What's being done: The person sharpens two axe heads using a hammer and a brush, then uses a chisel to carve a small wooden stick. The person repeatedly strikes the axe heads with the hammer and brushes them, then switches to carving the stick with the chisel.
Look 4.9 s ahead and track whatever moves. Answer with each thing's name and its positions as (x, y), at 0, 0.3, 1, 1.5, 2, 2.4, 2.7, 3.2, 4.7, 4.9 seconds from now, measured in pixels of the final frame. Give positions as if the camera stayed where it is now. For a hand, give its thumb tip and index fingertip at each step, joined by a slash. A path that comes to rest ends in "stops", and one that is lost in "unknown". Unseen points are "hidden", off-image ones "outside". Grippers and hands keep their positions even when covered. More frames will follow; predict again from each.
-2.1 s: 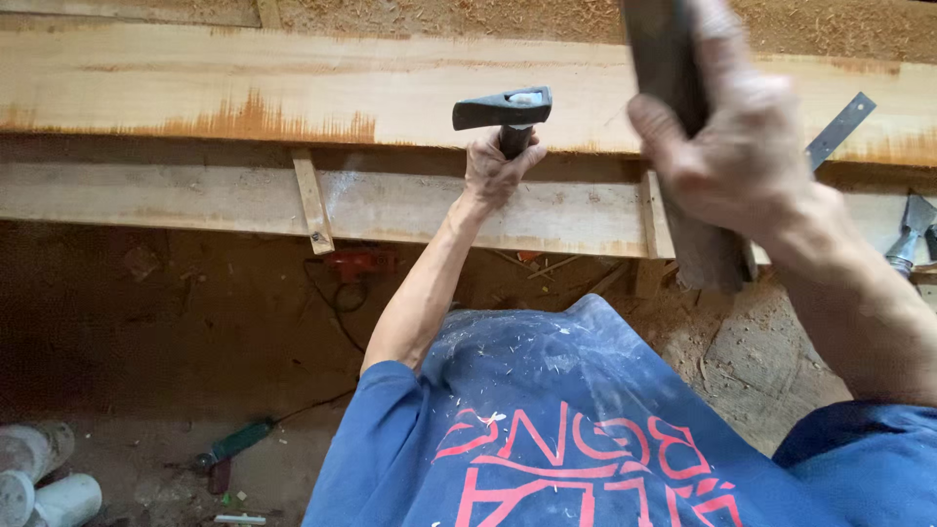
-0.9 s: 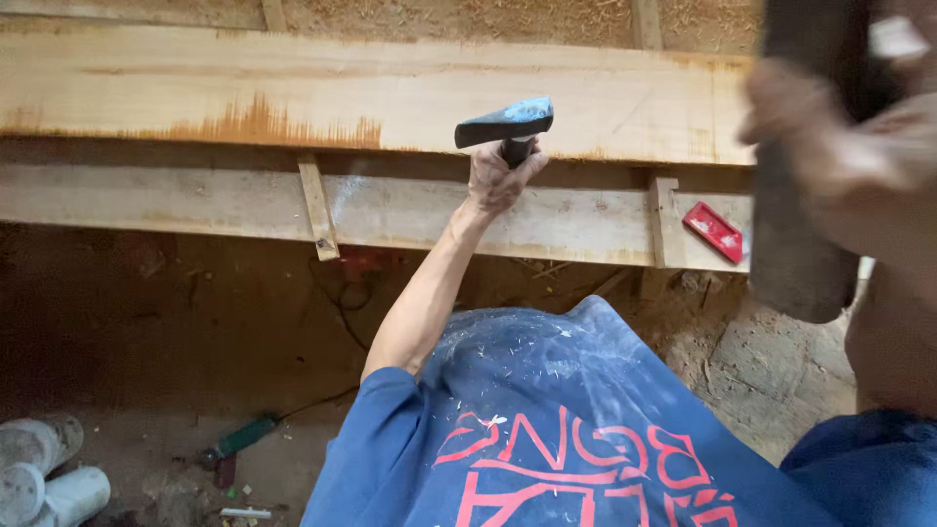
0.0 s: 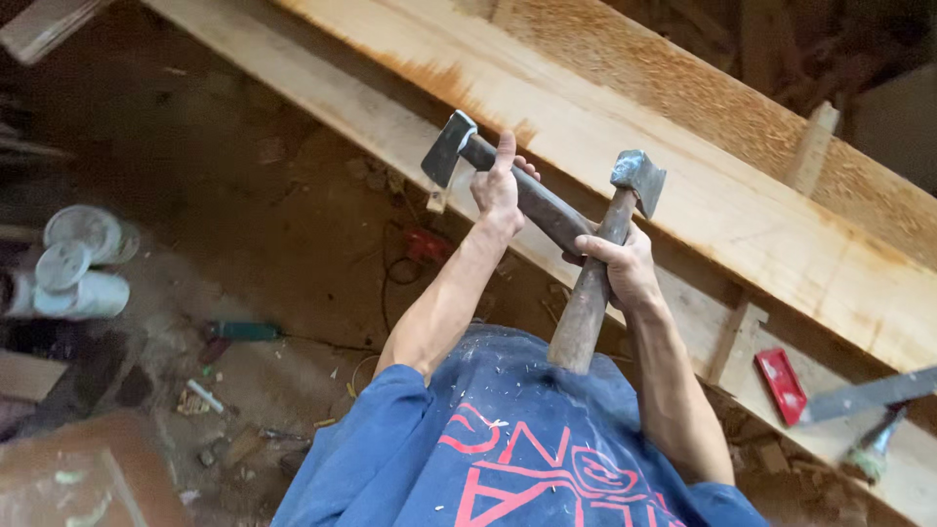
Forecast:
small hatchet with blue paste on its wooden handle: (520, 187) (487, 203) (441, 213) (381, 205) (367, 215) (347, 282) (302, 208) (400, 177) (448, 184) (452, 187)
hatchet with broad black head and plain wooden handle: (606, 249) (591, 241) (606, 261) (497, 275) (698, 246) (537, 318) (586, 242) (596, 227) stops
left hand: (507, 134)/(513, 160) (491, 206)/(494, 231) (450, 203)/(443, 199) (401, 213)/(389, 203) (373, 203)/(366, 204) (345, 215)/(334, 210) (291, 200)/(278, 178) (375, 163)/(369, 140) (423, 175)/(414, 152) (432, 182)/(422, 156)
right hand: (583, 239)/(594, 227) (570, 230)/(576, 220) (618, 212)/(603, 215) (483, 277)/(492, 232) (676, 179)/(699, 145) (501, 269)/(506, 235) (564, 246)/(571, 225) (488, 248)/(517, 189) (508, 259)/(520, 203) (493, 257)/(502, 203)

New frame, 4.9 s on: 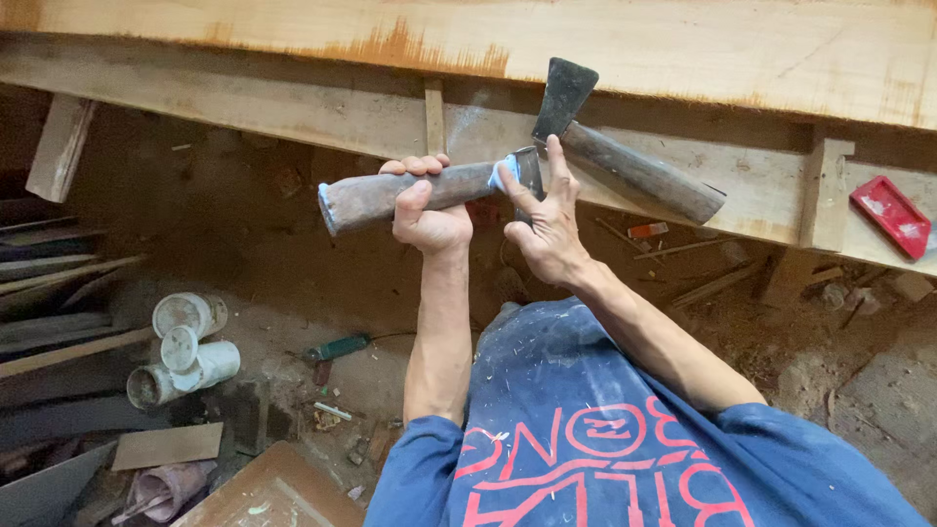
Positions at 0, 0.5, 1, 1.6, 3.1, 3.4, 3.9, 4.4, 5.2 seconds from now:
small hatchet with blue paste on its wooden handle: (442, 186) (438, 192) (429, 196) (430, 195) (436, 155) (438, 160) (443, 169) (446, 173) (464, 184)
left hand: (421, 191)/(399, 169) (427, 194)/(407, 171) (446, 200)/(429, 172) (449, 195)/(429, 166) (454, 129)/(415, 124) (438, 126)/(384, 122) (425, 134)/(402, 140) (402, 141)/(404, 147) (393, 171)/(426, 174)
right hand: (514, 232)/(500, 175) (539, 225)/(510, 189) (532, 228)/(507, 187) (524, 241)/(504, 194) (536, 230)/(520, 172) (523, 251)/(508, 193) (520, 246)/(513, 201) (529, 239)/(531, 181) (505, 241)/(508, 174)

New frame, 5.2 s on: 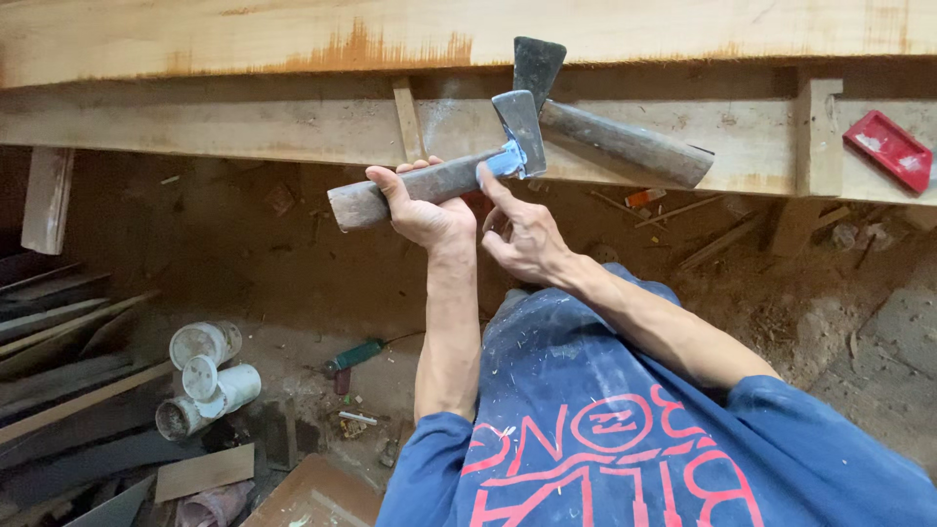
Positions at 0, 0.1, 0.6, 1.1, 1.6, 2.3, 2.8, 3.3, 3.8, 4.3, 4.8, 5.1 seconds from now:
small hatchet with blue paste on its wooden handle: (442, 180) (441, 183) (435, 182) (427, 179) (422, 178) (434, 169) (447, 177) (445, 170) (448, 162) (456, 157) (474, 153) (480, 156)
left hand: (367, 179)/(402, 176) (368, 180)/(401, 176) (380, 168)/(408, 171) (435, 158)/(423, 149) (429, 150)/(416, 146) (406, 138)/(412, 138) (468, 169)/(430, 144) (447, 163)/(423, 151) (419, 133)/(391, 126) (401, 127)/(407, 140) (399, 137)/(419, 160) (405, 138)/(423, 153)
right hand: (494, 232)/(486, 164) (497, 234)/(486, 170) (533, 213)/(508, 149) (541, 206)/(502, 162) (533, 221)/(503, 161) (525, 235)/(513, 179) (515, 237)/(526, 169) (513, 253)/(514, 194) (509, 249)/(525, 177) (538, 208)/(553, 134) (538, 212)/(561, 129) (515, 223)/(514, 139)

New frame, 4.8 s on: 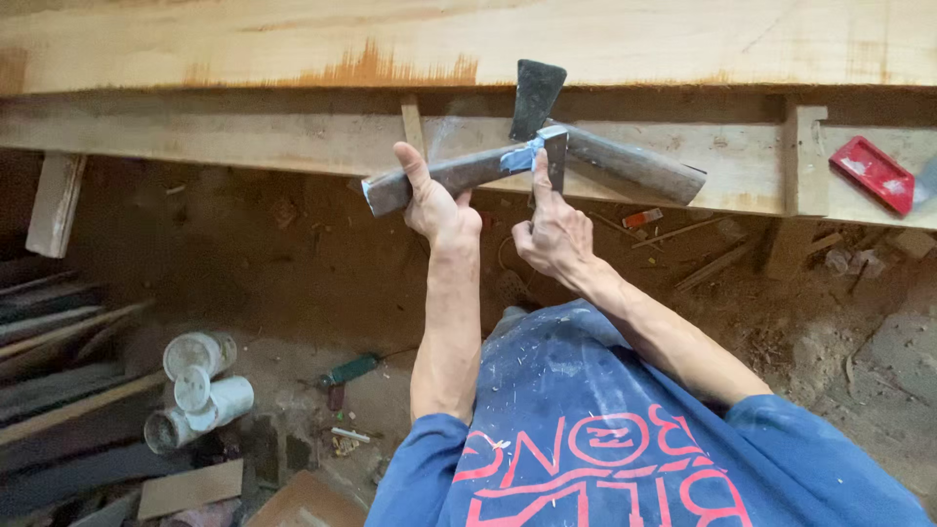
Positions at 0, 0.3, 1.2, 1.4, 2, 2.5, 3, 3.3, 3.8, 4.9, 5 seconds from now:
small hatchet with blue paste on its wooden handle: (471, 170) (477, 173) (459, 194) (463, 192) (458, 194) (453, 186) (447, 178) (445, 177) (447, 177) (489, 148) (496, 141)
left hand: (400, 152)/(418, 175) (405, 153)/(422, 169) (379, 190)/(413, 193) (382, 191)/(415, 196) (376, 196)/(412, 200) (379, 188)/(403, 197) (398, 162)/(406, 169) (402, 151)/(406, 161) (403, 146)/(407, 157) (519, 123)/(478, 118) (539, 117)/(495, 113)
right hand: (532, 228)/(554, 149) (509, 238)/(509, 157) (540, 238)/(539, 166) (564, 230)/(564, 174) (567, 232)/(567, 179) (541, 230)/(530, 163) (550, 216)/(535, 152) (554, 230)/(547, 164) (553, 232)/(551, 169) (543, 238)/(508, 211) (535, 228)/(510, 205)

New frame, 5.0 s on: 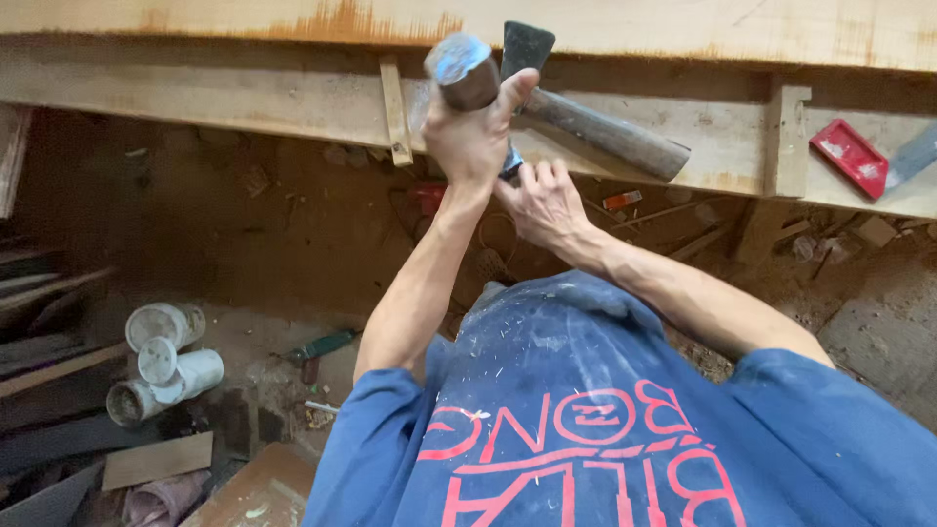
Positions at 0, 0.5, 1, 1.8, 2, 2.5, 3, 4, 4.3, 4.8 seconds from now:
small hatchet with blue paste on its wooden handle: (480, 105) (466, 106) (463, 109) (433, 126) (425, 125) (417, 128) (436, 125) (419, 167) (423, 166) (417, 155)
left hand: (527, 79)/(480, 74) (511, 83)/(477, 80) (486, 77)/(470, 88) (394, 74)/(386, 88) (409, 81)/(402, 95) (400, 84)/(394, 100) (390, 88)/(393, 94) (330, 157)/(367, 164) (331, 160)/(379, 161) (336, 127)/(362, 143)
right hand: (518, 202)/(493, 177) (510, 210)/(521, 132) (527, 221)/(531, 148) (510, 218)/(503, 142) (495, 198)/(494, 120) (525, 208)/(508, 145) (525, 204)/(524, 139) (525, 206)/(498, 154) (505, 204)/(506, 123) (508, 199)/(503, 132)

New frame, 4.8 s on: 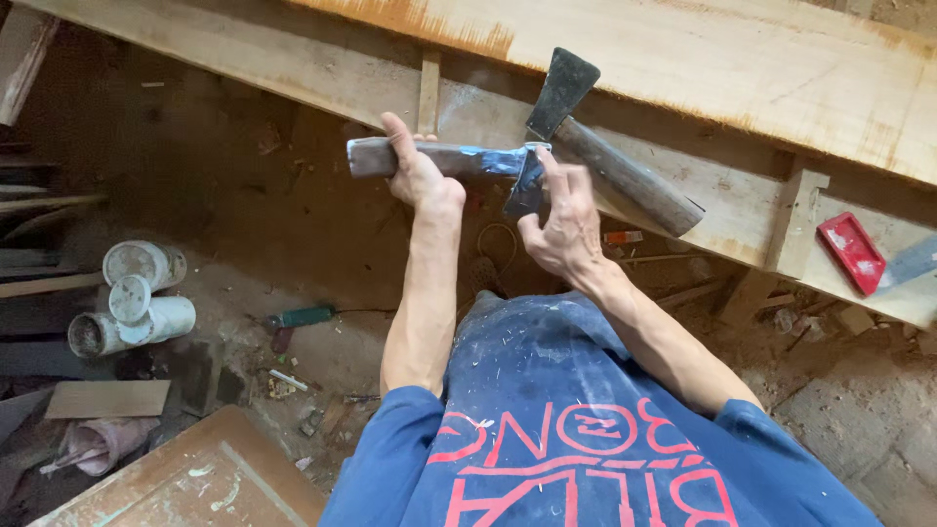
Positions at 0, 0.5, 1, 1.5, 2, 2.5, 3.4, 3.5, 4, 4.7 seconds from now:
small hatchet with blue paste on its wooden handle: (457, 160) (466, 154) (472, 147) (483, 153) (487, 162) (593, 198) (614, 162) (587, 164) (467, 191) (437, 232)
hatchet with broad black head and plain wooden handle: (600, 157) (600, 157) (600, 157) (600, 157) (600, 157) (600, 157) (600, 157) (600, 157) (606, 163) (568, 201)
left hand: (387, 120)/(406, 139) (412, 113)/(421, 131) (419, 103)/(420, 125) (451, 104)/(444, 123) (506, 121)/(483, 128) (618, 175)/(596, 160) (661, 140)/(636, 140) (635, 138)/(604, 135) (491, 183)/(476, 169) (462, 213)/(447, 199)
right hand: (538, 218)/(546, 154) (557, 223)/(550, 153) (555, 225)/(564, 158) (560, 219)/(575, 154) (593, 222)/(609, 163) (726, 267)/(804, 238) (703, 270)/(767, 226) (680, 285)/(715, 245) (594, 181)/(608, 145) (547, 211)/(553, 178)

